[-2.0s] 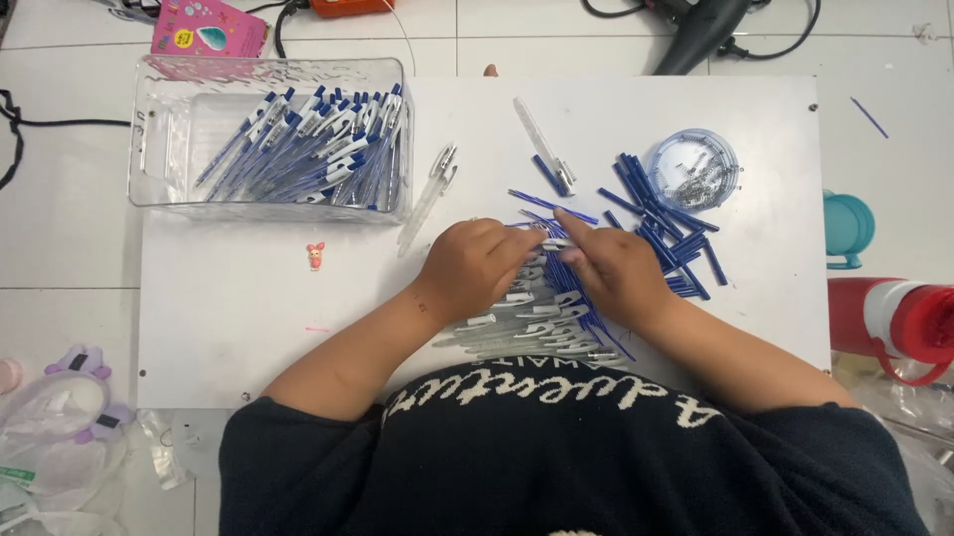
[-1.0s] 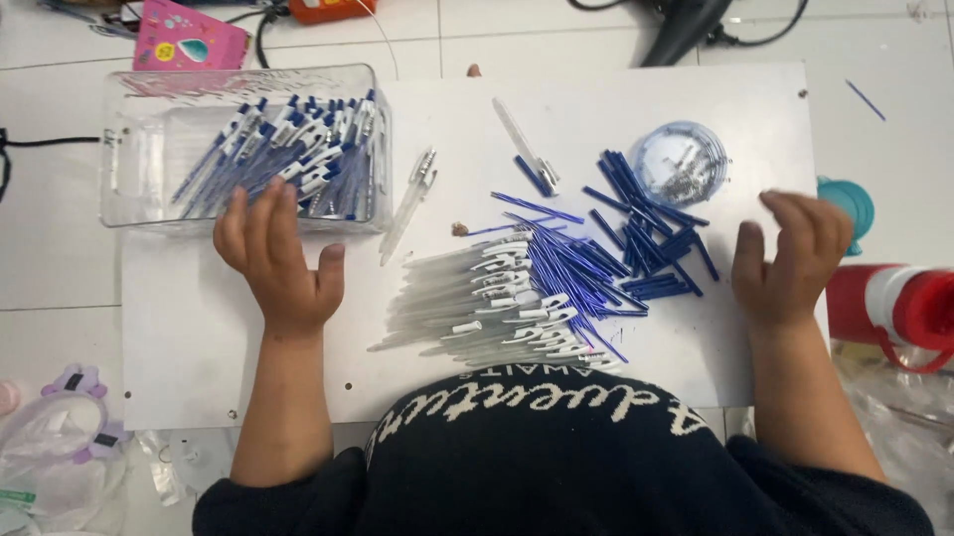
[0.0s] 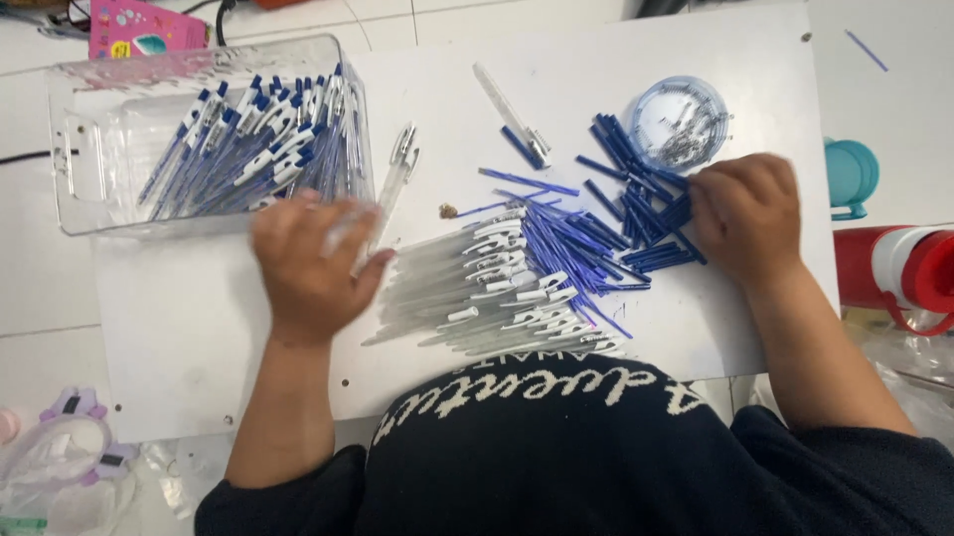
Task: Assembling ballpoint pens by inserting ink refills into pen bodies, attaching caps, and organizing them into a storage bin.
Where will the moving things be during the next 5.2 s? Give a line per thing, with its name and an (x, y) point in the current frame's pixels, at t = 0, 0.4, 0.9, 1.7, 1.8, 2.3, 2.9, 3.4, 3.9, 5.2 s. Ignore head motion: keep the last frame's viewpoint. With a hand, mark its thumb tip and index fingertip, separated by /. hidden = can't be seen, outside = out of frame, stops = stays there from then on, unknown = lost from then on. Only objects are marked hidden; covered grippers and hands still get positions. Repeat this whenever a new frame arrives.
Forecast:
clear pen barrel with white clip: hidden hidden (456, 224) (510, 184) (509, 183) (504, 171) (485, 157) (483, 154) (492, 161) (506, 179)
thin blue ink refill: hidden hidden hidden hidden hidden hidden hidden (599, 125) (557, 142) hidden
left hand: (391, 251)/(375, 214) (447, 255)/(446, 235) (434, 237)/(430, 227) (494, 198)/(508, 179) (491, 196)/(507, 178) (484, 187)/(497, 172) (469, 169)/(478, 160) (460, 170)/(473, 167) (473, 172)/(477, 175) (493, 190)/(494, 174)
right hand: (696, 185)/(695, 184) (661, 140)/(660, 135) (674, 122)/(668, 118) (610, 151)/(601, 148) (606, 154)/(597, 151) (583, 172)/(567, 141) (575, 192)/(575, 183) (680, 113)/(672, 114) (613, 148)/(635, 74) (588, 157)/(578, 159)

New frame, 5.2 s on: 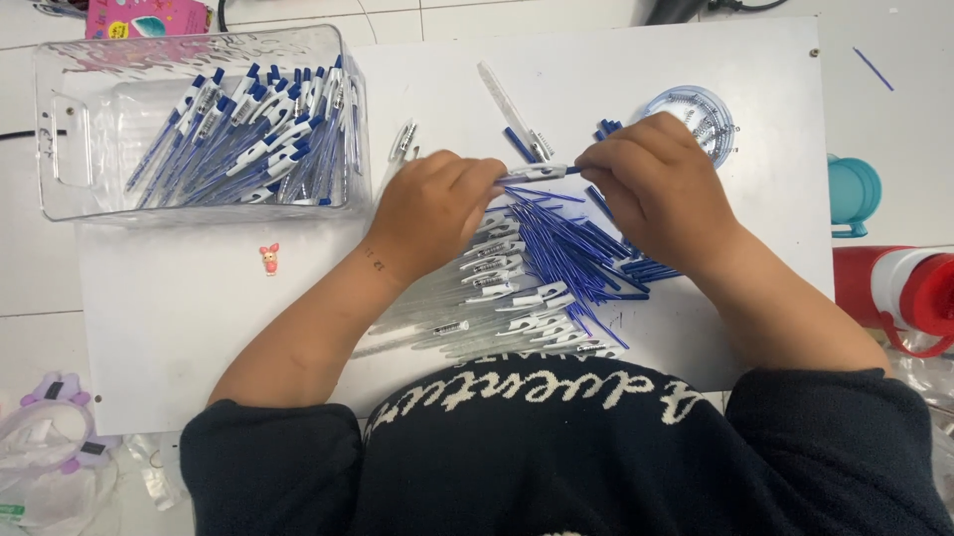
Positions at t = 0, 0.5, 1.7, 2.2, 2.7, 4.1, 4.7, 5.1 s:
clear pen barrel with white clip: (507, 177) (523, 189) hidden hidden hidden hidden hidden hidden
clear pen barrel with white clip: hidden hidden (475, 227) (501, 197) (518, 213) (508, 255) (493, 182) (494, 176)
small metal spring: hidden hidden hidden (576, 172) (554, 202) hidden hidden hidden
left hand: (493, 189)/(495, 172) (492, 199)/(511, 183) (469, 237)/(459, 235) (490, 200)/(514, 186) (506, 212)/(539, 192) (490, 304)/(521, 249) (501, 197)/(516, 174) (494, 188)/(511, 166)
right hand: (592, 159)/(582, 160) (603, 185)/(580, 127) (674, 111)/(674, 118) (588, 160)/(580, 158) (563, 197)/(557, 191) (583, 219)/(576, 181) (583, 205)/(577, 196) (585, 177)/(573, 167)

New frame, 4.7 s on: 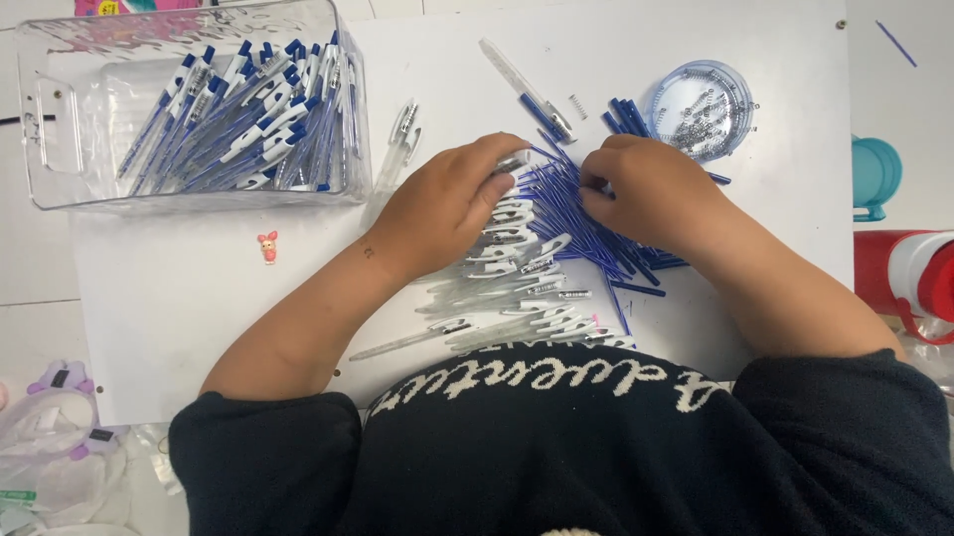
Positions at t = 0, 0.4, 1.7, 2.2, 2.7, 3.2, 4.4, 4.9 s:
clear pen barrel with white clip: (499, 165) (500, 159) (501, 153) (523, 179) (523, 172) (533, 190) hidden hidden
clear pen barrel with white clip: hidden hidden hidden hidden hidden hidden (456, 187) (489, 185)
dark blue pen plunger tube: hidden hidden (601, 127) (561, 166) (555, 171) (563, 181) hidden hidden
left hand: (507, 182)/(523, 156) (500, 172)/(518, 148) (501, 171)/(512, 139) (514, 189)/(538, 154) (511, 184)/(535, 148) (519, 198)/(544, 168) (389, 112)/(403, 88) (475, 189)/(479, 184)
right hand: (592, 189)/(586, 180) (596, 159)/(583, 149) (608, 127)/(610, 119) (580, 164)/(568, 160) (576, 165)/(562, 163) (567, 183)/(561, 171) (674, 115)/(684, 121) (678, 93)/(690, 84)

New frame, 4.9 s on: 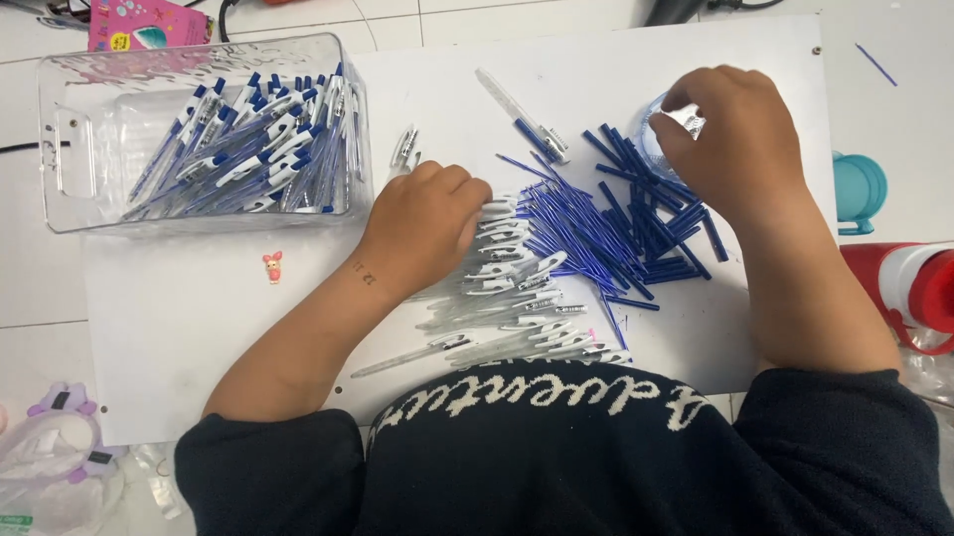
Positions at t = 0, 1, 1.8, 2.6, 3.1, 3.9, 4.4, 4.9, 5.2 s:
clear pen barrel with white clip: (484, 207) (499, 188) (515, 203) (514, 213) (508, 194) (495, 179) (518, 198) (520, 201) (402, 110)
dark blue pen plunger tube: hidden hidden hidden hidden hidden (574, 151) (547, 191) (552, 198) (440, 93)
left hand: (471, 211)/(475, 207) (492, 199)/(500, 174) (504, 209)/(515, 190) (511, 219)/(521, 219) (504, 195)/(501, 190) (495, 188)/(501, 160) (507, 207)/(520, 184) (508, 207)/(524, 184) (381, 123)/(395, 87)
right hand: (661, 119)/(672, 111) (586, 211)/(580, 192) (567, 199)/(554, 190) (550, 235)/(519, 181) (587, 198)/(618, 148) (584, 156)/(576, 150) (557, 188)/(548, 185) (560, 197)/(556, 192) (607, 136)/(605, 130)

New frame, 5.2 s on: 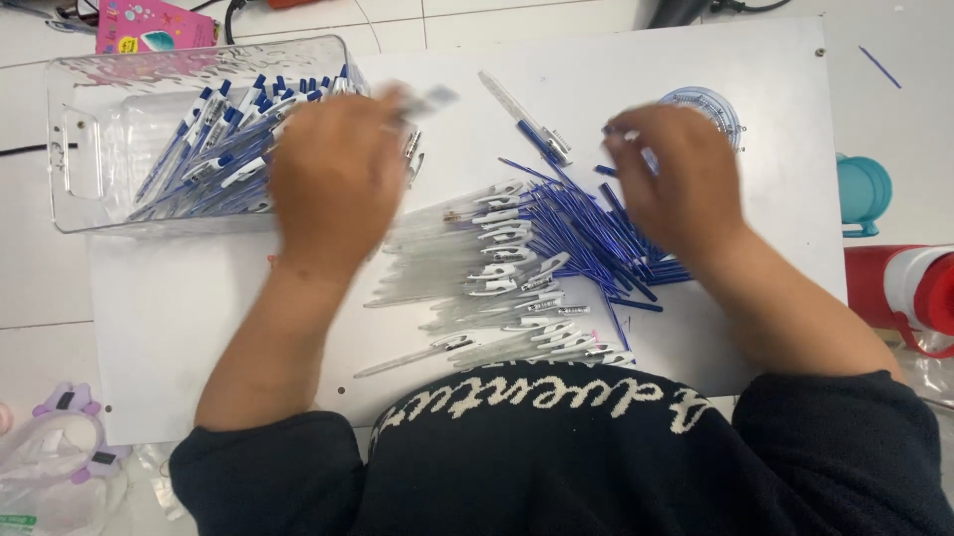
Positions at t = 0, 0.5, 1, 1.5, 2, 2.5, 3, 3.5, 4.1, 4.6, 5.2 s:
clear pen barrel with white clip: hidden hidden (484, 199) (482, 198) (486, 194) (513, 188) (497, 173) (489, 164) (514, 187) (493, 163) (496, 167)
dark blue pen plunger tube: hidden hidden hidden hidden hidden hidden hidden hidden hidden (612, 136) (583, 139)
left hand: (384, 125)/(398, 90) (466, 218)/(471, 189) (456, 212)/(455, 220) (470, 216)/(477, 194) (466, 202)/(481, 188) (471, 205)/(508, 183) (479, 187)/(491, 165) (473, 179)/(482, 158) (493, 193)/(509, 180) (474, 181)/(491, 161) (481, 180)/(491, 161)
right hand: (609, 138)/(607, 132) (663, 121)/(667, 113) (660, 131)/(663, 124) (655, 131)/(663, 111) (661, 125)/(668, 125) (585, 186)/(596, 177) (579, 211)/(576, 198) (591, 178)/(586, 164) (587, 183)/(580, 177) (617, 137)/(629, 127) (593, 143)/(588, 137)

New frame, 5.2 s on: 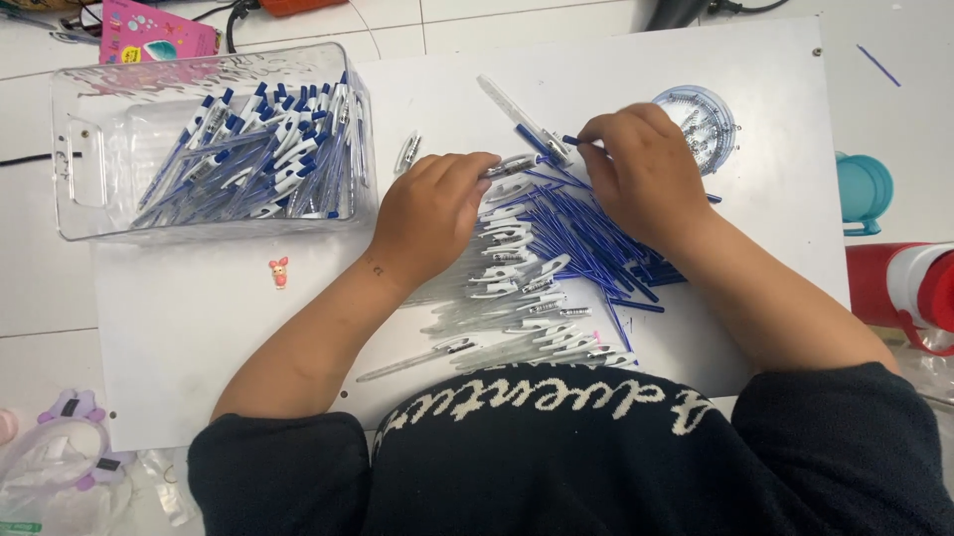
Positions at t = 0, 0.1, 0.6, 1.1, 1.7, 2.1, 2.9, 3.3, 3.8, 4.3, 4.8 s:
clear pen barrel with white clip: (495, 170) (493, 170) (491, 165) (508, 191) (490, 166) (270, 117) hidden hidden hidden hidden hidden
clear pen barrel with white clip: hidden hidden hidden hidden hidden hidden (482, 211) (484, 195) (480, 175) (483, 183) (488, 184)
dark blue pen plunger tube: (581, 141) (582, 146) (605, 148) (597, 176) (392, 112) (270, 75) hidden hidden hidden hidden hidden
left hand: (480, 183)/(489, 164) (477, 182)/(489, 163) (482, 178)/(496, 158) (504, 196)/(515, 178) (462, 171)/(481, 147) (277, 127)/(263, 95) (462, 221)/(466, 224) (470, 203)/(485, 193) (456, 198)/(485, 162) (484, 204)/(492, 170) (482, 199)/(494, 174)
right hand: (591, 145)/(585, 139) (594, 148)/(586, 142) (618, 147)/(605, 140) (603, 178)/(607, 162) (591, 179)/(574, 144) (699, 96)/(698, 92) (684, 102)/(687, 111) (697, 98)/(698, 106) (696, 107)/(678, 110) (679, 124)/(695, 143) (677, 130)/(667, 133)

